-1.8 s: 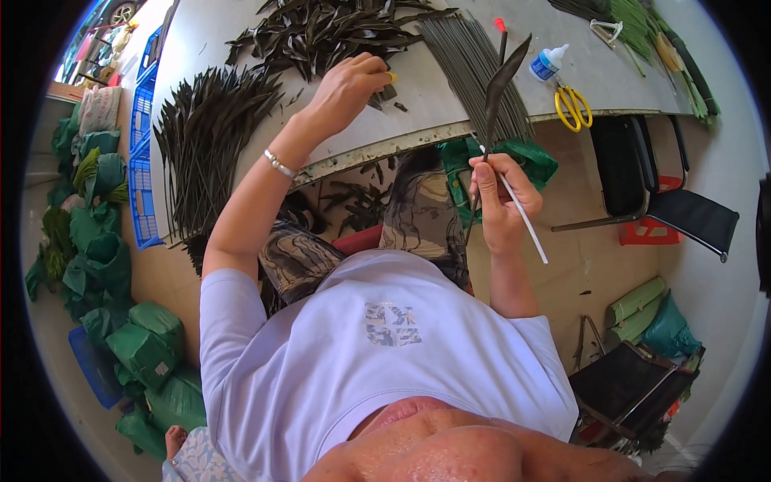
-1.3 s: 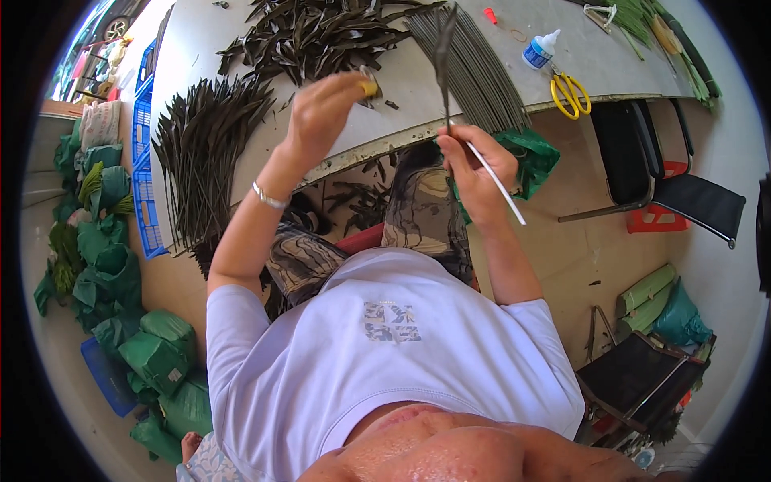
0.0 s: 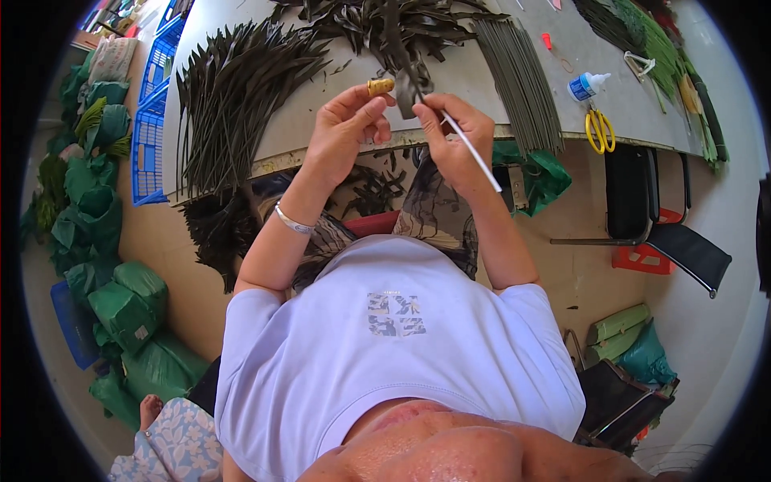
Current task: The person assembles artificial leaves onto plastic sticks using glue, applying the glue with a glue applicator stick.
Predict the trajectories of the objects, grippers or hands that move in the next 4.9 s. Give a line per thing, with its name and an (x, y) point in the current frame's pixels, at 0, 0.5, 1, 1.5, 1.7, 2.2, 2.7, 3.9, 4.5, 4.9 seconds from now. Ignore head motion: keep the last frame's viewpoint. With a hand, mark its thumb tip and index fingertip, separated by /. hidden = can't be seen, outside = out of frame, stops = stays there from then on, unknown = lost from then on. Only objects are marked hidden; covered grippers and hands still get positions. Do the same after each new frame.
white glue applicator stick: (467, 145) (483, 98) (532, 97) (479, 137) (475, 142) (452, 199) (445, 205) (426, 140) (423, 181) (401, 201)
plastic stick with dark leaf tip: (407, 66) (424, 37) (489, 50) (420, 72) (414, 83) (389, 130) (384, 145) (326, 163) (341, 166) (344, 160)
dark artificial leaf: (404, 92) (388, 48) (390, 39) (400, 72) (391, 88) (365, 105) (362, 111) (293, 135) (310, 130) (299, 137)
left hand: (385, 101)/(392, 93) (403, 70)/(407, 69) (386, 61)/(375, 60) (402, 104)/(409, 97) (390, 114)/(400, 107) (364, 122)/(371, 121) (365, 130)/(372, 130) (306, 157)/(314, 158) (324, 161)/(332, 159) (328, 156)/(332, 148)
right hand: (419, 108)/(423, 105) (434, 71)/(437, 69) (483, 69)/(478, 72) (421, 104)/(424, 102) (415, 114)/(418, 111) (406, 154)/(413, 148) (398, 165)/(403, 156) (375, 112)/(361, 147) (378, 157)/(367, 183) (364, 174)/(366, 163)

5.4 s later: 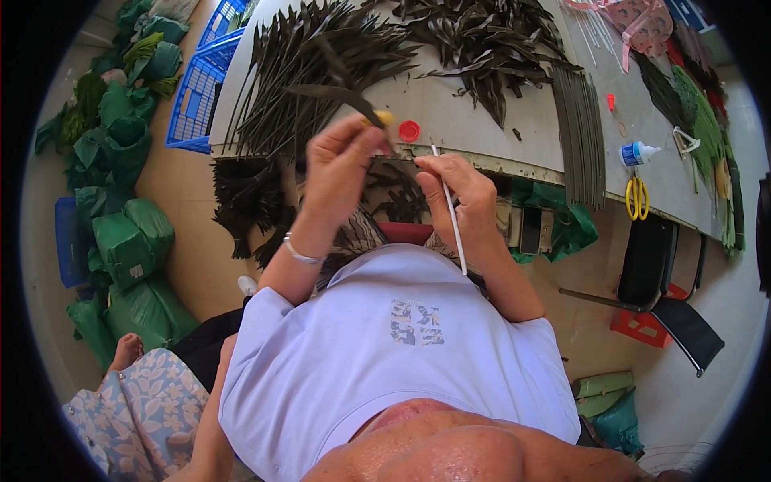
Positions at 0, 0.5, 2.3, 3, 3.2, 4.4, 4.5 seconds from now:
white glue applicator stick: (449, 205) (485, 97) (578, 139) (503, 214) (501, 217) (475, 176) (474, 166)
dark artificial leaf: hidden (459, 70) (449, 127) (453, 119) (455, 122) (360, 111) (354, 108)
thin dark plastic stick: hidden hidden hidden (484, 197) (479, 197) (413, 181) (398, 176)
left hand: (372, 132)/(379, 121) (281, 55)/(283, 40) (454, 142)/(454, 129) (460, 145)/(456, 124) (457, 146)/(453, 124) (386, 145)/(390, 147) (372, 142)/(377, 145)
right hand: (426, 173)/(430, 166) (484, 82)/(479, 71) (561, 124)/(565, 122) (481, 186)/(485, 185) (481, 191)/(484, 191) (445, 152)/(428, 165) (454, 132)/(429, 152)

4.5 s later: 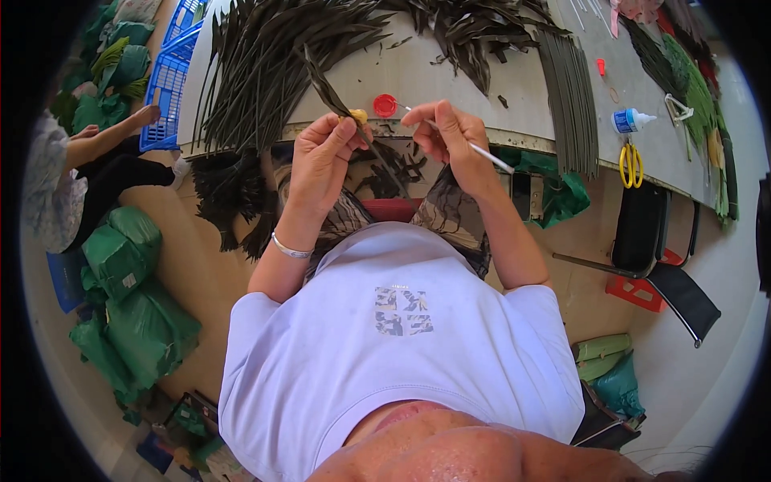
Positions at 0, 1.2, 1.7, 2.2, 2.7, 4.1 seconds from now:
white glue applicator stick: (461, 141) (471, 193) (455, 179) (549, 197) (550, 196) (500, 182)
dark artificial leaf: (325, 88) (344, 91) (361, 93) (567, 84) (568, 76) (424, 39)
thin dark plastic stick: (379, 157) (404, 179) (431, 145) (535, 162) (535, 161) (456, 132)
left hand: (348, 122)/(354, 125) (369, 133)/(378, 131) (410, 124)/(410, 111) (437, 22)/(442, 11) (416, 29)/(429, 15) (414, 136)/(421, 110)
right hand: (438, 105)/(411, 128) (422, 170)/(417, 166) (441, 152)/(440, 142) (536, 156)/(532, 153) (536, 154)/(534, 152) (454, 137)/(455, 131)

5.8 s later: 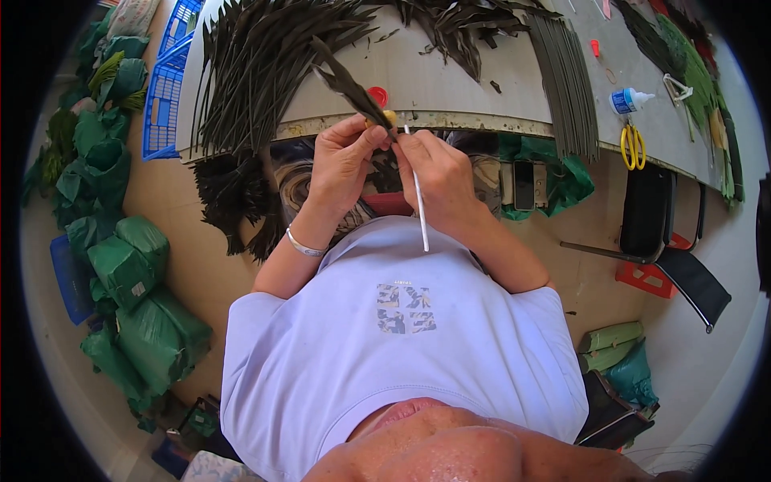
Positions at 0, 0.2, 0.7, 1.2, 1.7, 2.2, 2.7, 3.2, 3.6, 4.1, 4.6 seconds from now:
white glue applicator stick: (417, 187) (439, 145) (470, 150) (467, 181) (429, 187) (422, 178) (494, 115) (423, 21) (494, 63) (557, 91) (565, 92)
dark artificial leaf: (343, 78) (303, 76) (305, 81) (324, 87) (311, 86) (285, 65) hidden hidden hidden hidden hidden
thin dark plastic stick: (398, 142) (363, 150) (383, 163) (397, 173) (392, 143) (361, 141) hidden hidden hidden hidden hidden
dark artificial leaf: (349, 93) (315, 91) (316, 95) (340, 103) (310, 111) (298, 68) hidden hidden hidden hidden hidden
dark artificial leaf: hidden hidden hidden hidden hidden hidden hidden hidden (419, 71) (400, 94) (404, 85)
left hand: (382, 129)/(384, 124) (337, 120)/(343, 122) (341, 128)/(350, 121) (359, 137)/(368, 129) (370, 133)/(372, 118) (339, 122)/(345, 104) (217, 60)/(211, 51) (207, 60)/(203, 48) (372, 71)/(386, 62) (397, 115)/(410, 112) (406, 104)/(415, 90)
right hand: (402, 153)/(400, 140) (395, 117)/(393, 125) (454, 108)/(413, 137) (432, 145)/(408, 167) (402, 152)/(401, 141) (392, 149)/(389, 139) (466, 85)/(465, 79) (419, 10)/(422, 3) (472, 43)/(463, 31) (545, 78)/(559, 83) (560, 77)/(562, 83)

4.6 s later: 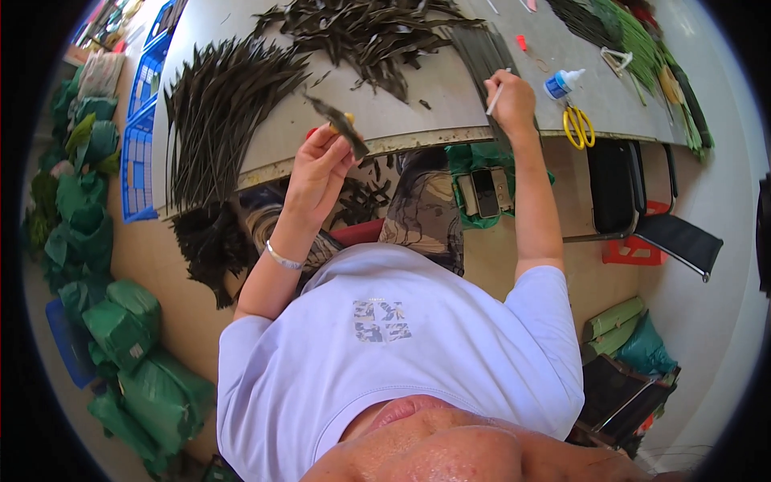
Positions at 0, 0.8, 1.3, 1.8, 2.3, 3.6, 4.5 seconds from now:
white glue applicator stick: (498, 93) (437, 208) (420, 196) (386, 201) (378, 140) (374, 206) (473, 185)
dark artificial leaf: (337, 123) (345, 131) (331, 126) (305, 135) (269, 144) (278, 144) (414, 61)
thin dark plastic stick: hidden (404, 192) (392, 183) (359, 188) (321, 196) (340, 178) (435, 146)
left hand: (342, 139)/(348, 125) (355, 157)/(357, 134) (343, 157)/(346, 123) (326, 164)/(332, 164) (291, 170)/(299, 172) (306, 162)/(315, 161) (299, 39)/(309, 30)
right hand: (490, 80)/(494, 85) (406, 193)/(406, 186) (392, 181)/(392, 174) (363, 191)/(359, 182) (347, 115)/(335, 150) (347, 184)/(349, 175) (430, 148)/(432, 148)

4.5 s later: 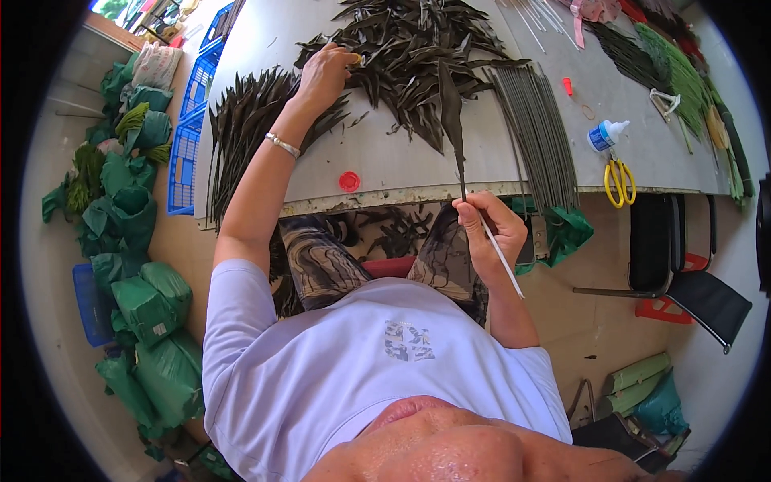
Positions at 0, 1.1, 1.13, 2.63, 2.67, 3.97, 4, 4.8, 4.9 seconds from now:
white glue applicator stick: (496, 247) (437, 245) (433, 248) (431, 270) (431, 270) (413, 272) (412, 271) (405, 192) (410, 195)
dark artificial leaf: (451, 111) (389, 106) (382, 110) (356, 159) (355, 159) (329, 168) (325, 170) (301, 173) (298, 169)
thin dark plastic stick: (464, 202) (408, 196) (405, 199) (403, 235) (404, 234) (386, 233) (383, 232) (357, 236) (361, 238)
dark artificial leaf: hidden (365, 172) (362, 172) (380, 196) (380, 195) (343, 185) (340, 185) (316, 169) (312, 171)
left hand: (344, 71)/(355, 61) (383, 206)/(368, 175) (390, 209)/(380, 178) (367, 184)/(379, 186) (366, 183)/(379, 186) (365, 216)/(368, 210) (363, 217)/(368, 212) (329, 207)/(337, 210) (329, 208)/(337, 210)
right hand: (459, 205)/(461, 204) (401, 199)/(412, 197) (397, 202)/(409, 200) (405, 234)/(406, 230) (405, 234)/(406, 230) (396, 237)/(394, 232) (393, 237)/(391, 233) (367, 168)/(366, 190) (372, 170)/(367, 193)

